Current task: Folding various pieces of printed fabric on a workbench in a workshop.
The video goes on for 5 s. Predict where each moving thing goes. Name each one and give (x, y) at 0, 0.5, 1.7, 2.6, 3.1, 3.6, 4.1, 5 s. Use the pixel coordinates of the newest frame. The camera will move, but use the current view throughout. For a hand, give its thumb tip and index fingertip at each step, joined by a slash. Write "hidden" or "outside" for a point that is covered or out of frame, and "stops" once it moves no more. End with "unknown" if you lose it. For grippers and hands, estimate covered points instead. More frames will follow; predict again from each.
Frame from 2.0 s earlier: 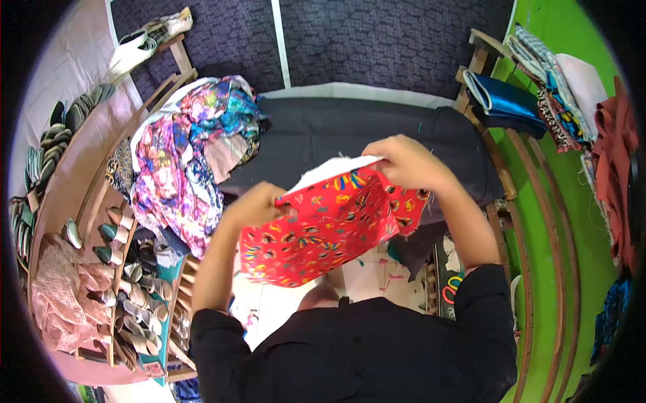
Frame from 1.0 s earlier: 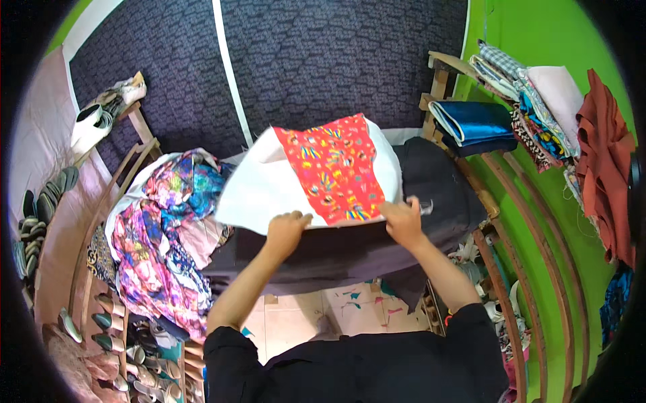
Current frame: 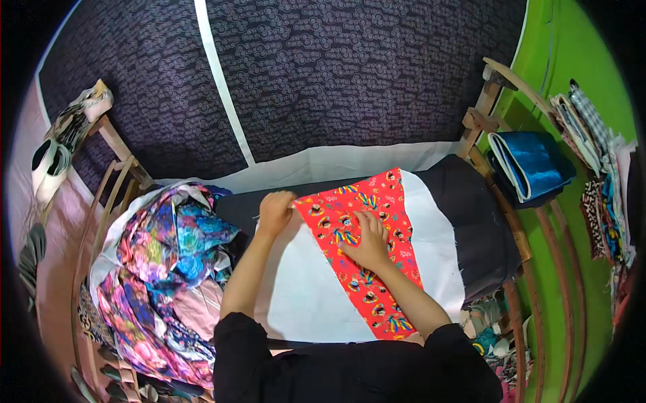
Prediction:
red cartoon-print fabric: (353, 257) (356, 236) (353, 254) (363, 266) (363, 276) (351, 262) (359, 276) (361, 269)
left hand: (293, 210)/(293, 199) (303, 236)/(305, 225) (275, 193)/(261, 183) (326, 330)/(329, 322) (280, 333)/(280, 327) (234, 309)/(235, 303) (262, 300)/(261, 293) (301, 334)/(304, 307)
right hand: (343, 246)/(358, 214) (325, 265)/(334, 233) (392, 284)/(403, 280) (407, 334)/(415, 317) (358, 320)/(366, 288) (391, 238)/(389, 233) (357, 319)/(353, 279) (417, 330)/(407, 307)

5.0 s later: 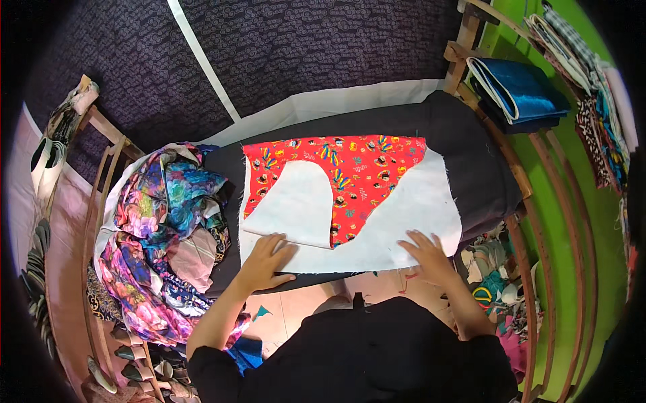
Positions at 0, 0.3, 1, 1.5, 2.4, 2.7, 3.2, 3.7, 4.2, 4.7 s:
red cartoon-print fabric: (348, 201) (350, 203) (351, 209) (358, 262) (345, 234) (349, 235) (350, 232) (346, 234) (326, 236) (331, 234)
left hand: (294, 276)/(293, 245) (262, 282)/(263, 255) (254, 261)/(254, 257) (233, 301)/(234, 301) (309, 219)/(299, 197) (341, 227)/(335, 204) (340, 228)/(332, 206) (356, 254)/(342, 232) (360, 256)/(352, 233) (382, 269)/(380, 244)
right hand: (416, 268)/(402, 242) (457, 252)/(451, 240) (473, 241)/(475, 240) (502, 247)/(500, 247) (374, 191)/(375, 169) (365, 220)/(371, 196) (453, 239)/(464, 238) (428, 228)/(432, 216) (393, 217)/(389, 196) (414, 212)/(405, 197)

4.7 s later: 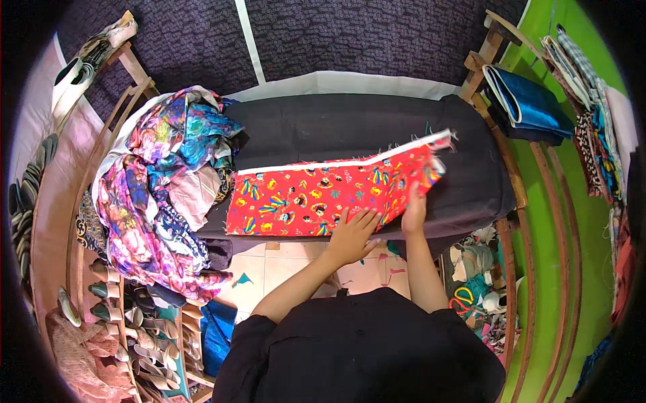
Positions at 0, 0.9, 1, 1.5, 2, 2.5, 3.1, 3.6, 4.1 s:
red cartoon-print fabric: (333, 193) (309, 196) (308, 193) (312, 201) (311, 203) (314, 195) (305, 199) (310, 200) (341, 201)
left hand: (375, 238)/(378, 213) (304, 223)/(313, 208) (310, 217)/(321, 203) (314, 232)/(321, 230) (314, 242)/(325, 235) (300, 227)/(307, 226) (334, 191)/(325, 170) (372, 233)/(379, 207) (350, 208)/(371, 209)
right hand: (415, 184)/(408, 172) (356, 229)/(354, 187) (362, 225)/(363, 191) (381, 239)/(373, 208) (352, 168)/(355, 163) (368, 162)/(373, 160) (355, 204)/(363, 179) (411, 217)/(415, 207) (426, 224)/(437, 208)

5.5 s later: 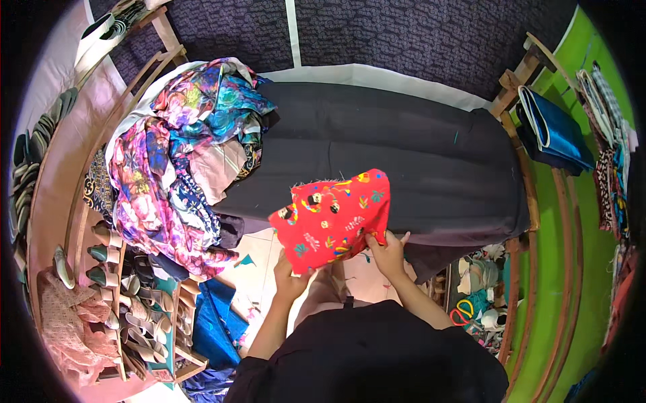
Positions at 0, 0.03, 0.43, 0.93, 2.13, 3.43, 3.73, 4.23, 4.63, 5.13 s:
red cartoon-print fabric: (333, 220) (331, 218) (333, 218) (343, 232) (541, 146) (559, 126) stops
pink floral fabric with white reverse: (149, 171) (149, 171) (149, 171) (149, 171) (149, 171) (149, 171) (149, 171) (134, 184) (112, 223) (131, 224)
left hand: (317, 268)/(309, 252) (315, 264)/(307, 251) (305, 235)/(298, 233) (316, 237)/(318, 232) (506, 109)/(510, 109) (440, 165)/(460, 153) (303, 164)/(313, 143) (157, 195)/(146, 186) (187, 230)/(190, 225) (239, 264)/(239, 262)
right hand: (366, 238)/(368, 234) (365, 238)/(367, 234) (367, 241)/(377, 238) (376, 254)/(380, 247) (561, 181)/(559, 171) (524, 139)/(537, 125) (400, 139)/(414, 118) (269, 194)/(270, 173) (209, 199)/(207, 194) (209, 203)/(211, 211)

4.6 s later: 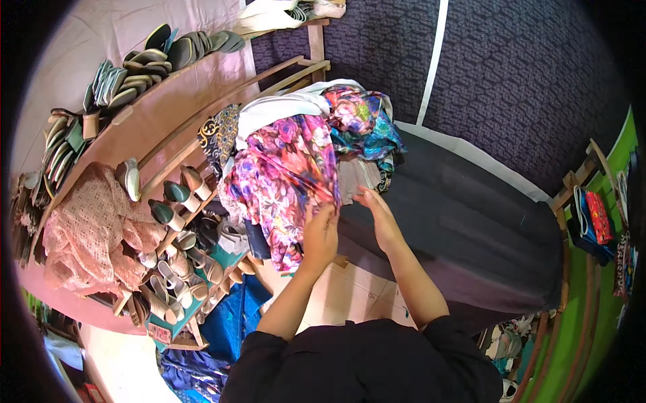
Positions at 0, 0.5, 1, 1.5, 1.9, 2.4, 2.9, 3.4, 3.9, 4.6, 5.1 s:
pink floral fabric with white reverse: (285, 166) (298, 180) (367, 196) (453, 266) (460, 263) (437, 237) (409, 250) (383, 286) (358, 373) outside outside
left hand: (332, 212)/(333, 209) (359, 259)/(361, 257) (317, 219)/(300, 196) (386, 236)/(391, 209) (397, 267)/(414, 260) (349, 269)/(365, 265) (321, 285)/(325, 258) (318, 320)/(334, 305) (306, 361)/(323, 353) (327, 329)/(338, 324) (403, 402)/(396, 396)
right hand: (364, 196)/(356, 191) (355, 200)/(349, 207) (483, 258)/(479, 252) (494, 352)/(496, 348) (476, 334)/(492, 327) (396, 272)/(401, 250) (354, 290)/(352, 280) (339, 326)/(338, 298) (357, 375)/(358, 363) (460, 386)/(455, 385) outside/(424, 384)

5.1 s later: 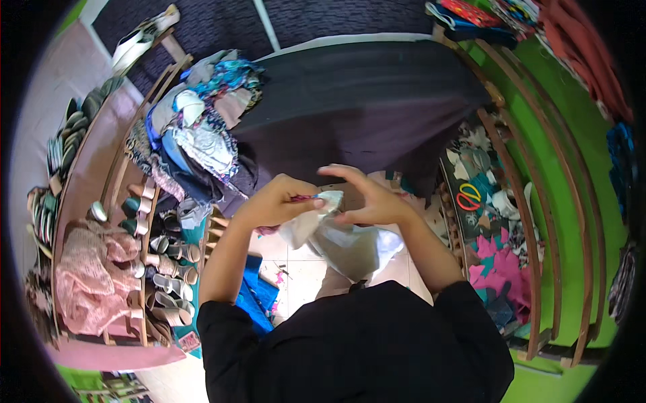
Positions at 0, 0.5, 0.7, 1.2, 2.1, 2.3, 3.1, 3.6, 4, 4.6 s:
pink floral fabric with white reverse: (338, 237) (307, 167) (281, 162) (349, 226) (405, 202) (415, 199) (421, 216) (397, 177) (403, 212) (355, 193)
left hand: (317, 202)/(314, 205) (225, 77)/(237, 76) (160, 68)/(175, 60) (361, 168)/(347, 163) (389, 139)/(401, 146) (413, 134)/(423, 143) (430, 193)/(443, 161) (369, 175)/(375, 167) (322, 172)/(325, 167) (347, 180)/(354, 171)
right hand: (340, 221)/(328, 178) (360, 240)/(359, 231) (379, 231)/(378, 229) (343, 199)/(357, 138) (444, 200)/(447, 175) (434, 211)/(456, 182) (455, 201)/(477, 170) (484, 162)/(479, 146) (592, 298)/(595, 294) (384, 194)/(383, 181)

